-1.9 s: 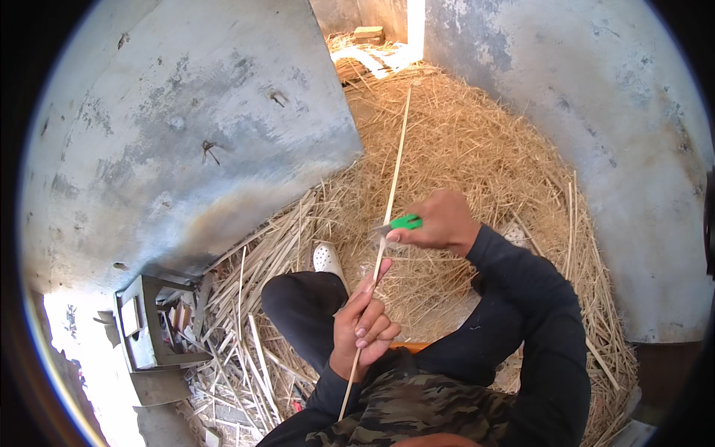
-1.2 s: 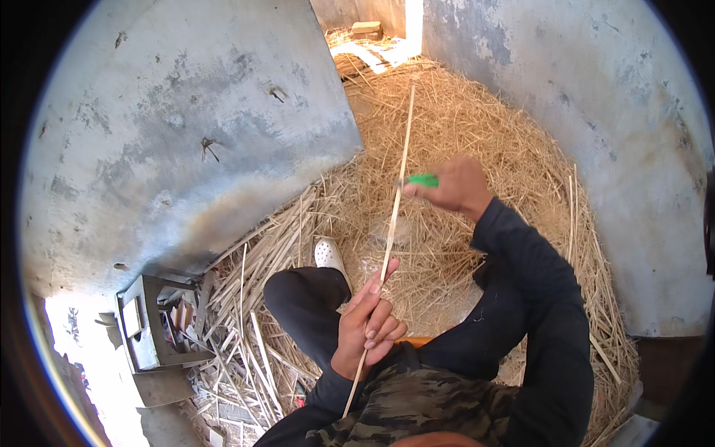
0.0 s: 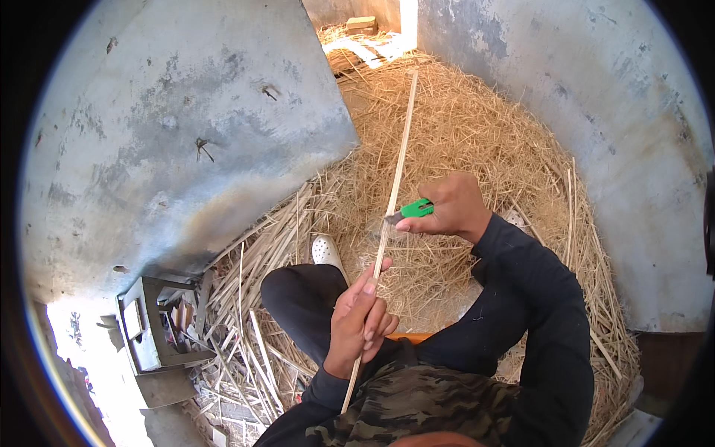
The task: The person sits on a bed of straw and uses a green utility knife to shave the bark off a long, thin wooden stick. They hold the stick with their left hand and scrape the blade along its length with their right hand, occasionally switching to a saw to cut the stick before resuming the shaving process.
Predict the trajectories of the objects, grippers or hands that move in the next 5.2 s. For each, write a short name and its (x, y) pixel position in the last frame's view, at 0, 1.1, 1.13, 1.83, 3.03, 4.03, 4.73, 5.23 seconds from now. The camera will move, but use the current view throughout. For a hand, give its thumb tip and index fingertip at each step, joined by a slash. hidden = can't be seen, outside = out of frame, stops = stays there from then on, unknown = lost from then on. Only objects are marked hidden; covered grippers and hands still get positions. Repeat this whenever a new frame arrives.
long thin wooden stick: (384, 237) (379, 238) (378, 237) (382, 235) (384, 238) (372, 242) (385, 230) (408, 251)
green utility knife: (413, 209) (427, 182) (415, 203) (416, 169) (411, 210) (425, 187) (421, 179) (413, 197)
left hand: (369, 282)/(387, 263) (366, 295)/(378, 274) (363, 290)/(376, 269) (366, 294)/(380, 271) (369, 292)/(384, 268) (362, 292)/(370, 270) (367, 290)/(383, 264) (384, 314)/(396, 291)
right hand: (398, 234)/(431, 214) (413, 194)/(449, 193) (398, 220)/(435, 209) (396, 187)/(437, 182) (398, 227)/(430, 208) (411, 200)/(445, 197) (404, 191)/(427, 184) (496, 102)/(515, 132)

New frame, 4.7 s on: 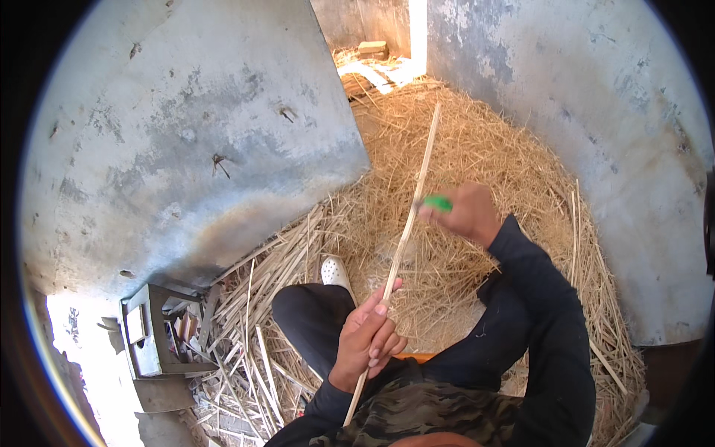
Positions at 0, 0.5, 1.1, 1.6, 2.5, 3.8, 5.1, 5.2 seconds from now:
long thin wooden stick: (400, 249) (421, 269) (394, 253) (406, 258) (393, 255) (408, 260) (443, 268) (431, 268)
green utility knife: (435, 202) (427, 219) (417, 239) (442, 171) (416, 230) (436, 204) hidden hidden
left hand: (381, 305)/(397, 282) (396, 329)/(408, 308) (387, 302)/(388, 274) (395, 325)/(392, 295) (380, 328)/(381, 288) (399, 330)/(393, 295) (413, 351)/(412, 319) (402, 348)/(403, 321)
right hand: (418, 213)/(439, 207) (505, 128)/(523, 157) (406, 245)/(438, 235) (422, 187)/(452, 197) (400, 244)/(436, 234) (418, 221)/(445, 218) (484, 129)/(504, 157) (488, 132)/(508, 162)

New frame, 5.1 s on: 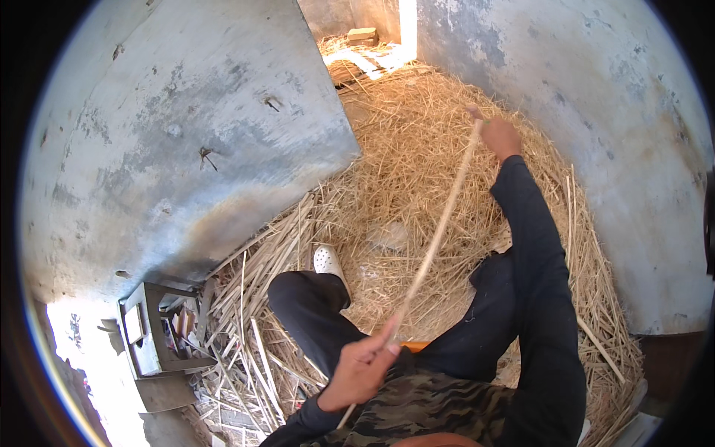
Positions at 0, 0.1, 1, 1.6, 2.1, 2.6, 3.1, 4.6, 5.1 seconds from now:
long thin wooden stick: (429, 257) (417, 256) (375, 242) (403, 251) (366, 243) (379, 235) (395, 245) (376, 242) (382, 244)
green utility knife: hidden hidden (400, 213) (451, 132) (452, 159) (403, 219) (431, 162) (406, 213) (434, 148)
left hand: (401, 343)/(399, 310) (390, 340)/(390, 312) (368, 304)/(373, 277) (384, 326)/(388, 298) (357, 297)/(366, 274) (376, 294)/(368, 264) (383, 325)/(379, 294) (366, 281)/(383, 255) (365, 303)/(381, 277)
right hand: (469, 112)/(492, 140) (474, 115)/(496, 146) (385, 226)/(418, 220) (436, 140)/(470, 151) (429, 160)/(465, 177) (388, 231)/(413, 209) (413, 173)/(447, 181) (391, 239)/(428, 210) (419, 153)/(453, 166)

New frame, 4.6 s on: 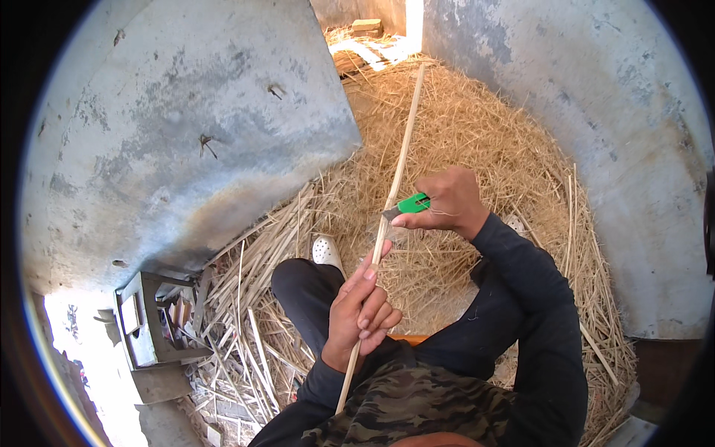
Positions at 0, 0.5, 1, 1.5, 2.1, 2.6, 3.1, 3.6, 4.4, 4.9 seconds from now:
long thin wooden stick: (381, 232) (386, 235) (441, 259) (378, 234) (388, 240) (443, 249) (391, 229) (390, 228) (380, 230) (377, 234)
green utility knife: (411, 205) (441, 139) (427, 175) (410, 216) (422, 173) (499, 108) (424, 213) (418, 198) (409, 227) (406, 207)
left hand: (370, 273)/(387, 246) (367, 295)/(385, 268) (386, 345)/(401, 324) (368, 287)/(377, 261) (379, 307)/(387, 278) (404, 339)/(415, 316) (377, 287)/(384, 259) (381, 300)/(382, 268) (361, 279)/(374, 278) (367, 274)/(373, 276)
right hand: (395, 231)/(433, 202) (426, 144)/(459, 159) (507, 95)/(522, 129) (394, 240)/(425, 216) (403, 191)/(435, 187) (485, 99)/(504, 129) (409, 232)/(438, 213) (401, 217)/(442, 197) (395, 249)/(434, 227) (392, 230)/(432, 204)

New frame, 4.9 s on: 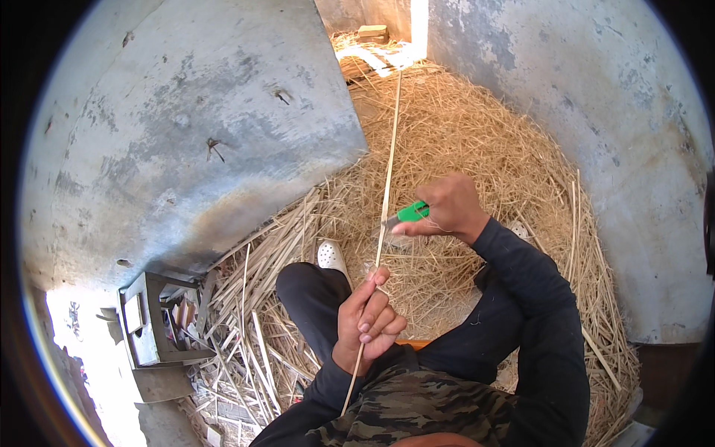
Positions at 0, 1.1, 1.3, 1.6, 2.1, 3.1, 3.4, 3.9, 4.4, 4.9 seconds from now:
long thin wooden stick: (381, 239) (390, 242) (380, 243) (405, 247) (381, 241) (389, 244) (382, 245) (374, 244) (384, 253) (365, 257)
green utility knife: (410, 212) (421, 185) (400, 240) (443, 152) (405, 215) (417, 206) (410, 212) (400, 210) (414, 188) (468, 161)
left hand: (371, 278)/(377, 280) (374, 288)/(388, 295) (366, 287)/(380, 293) (386, 301)/(398, 306) (372, 286)/(385, 288) (372, 300)/(382, 301) (369, 293)/(379, 295) (363, 293)/(373, 295) (366, 322)/(376, 327) (352, 316)/(365, 318)
right hand: (396, 236)/(436, 210) (401, 199)/(436, 200) (385, 259)/(422, 239) (416, 184)/(447, 191) (392, 232)/(429, 213) (399, 220)/(437, 217) (396, 237)/(432, 215) (387, 234)/(425, 207) (404, 187)/(438, 189) (449, 163)/(476, 178)

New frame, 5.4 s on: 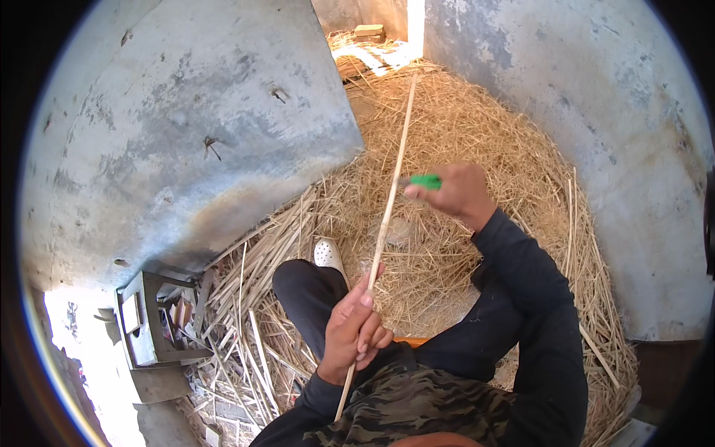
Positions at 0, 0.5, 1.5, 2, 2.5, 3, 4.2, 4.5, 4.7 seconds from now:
long thin wooden stick: (381, 239) (379, 239) (396, 250) (376, 246) (381, 242) (396, 248) (369, 238) stops
green utility knife: (423, 181) (401, 232) (437, 153) (417, 201) (410, 214) (445, 140) (403, 217) (401, 208) (399, 212)
left hand: (365, 294)/(377, 268) (362, 301)/(377, 275) (373, 324)/(390, 304) (364, 308)/(373, 285) (367, 305)/(377, 281) (377, 316)/(388, 294) (362, 290)/(368, 265) (362, 283)/(371, 259) (361, 288)/(371, 266)
right hand: (400, 206)/(439, 198) (390, 241)/(412, 222) (423, 151)/(457, 159) (404, 210)/(435, 206) (393, 240)/(430, 213) (423, 158)/(460, 158) (388, 241)/(420, 215) (386, 236)/(425, 204) (388, 217)/(426, 194)

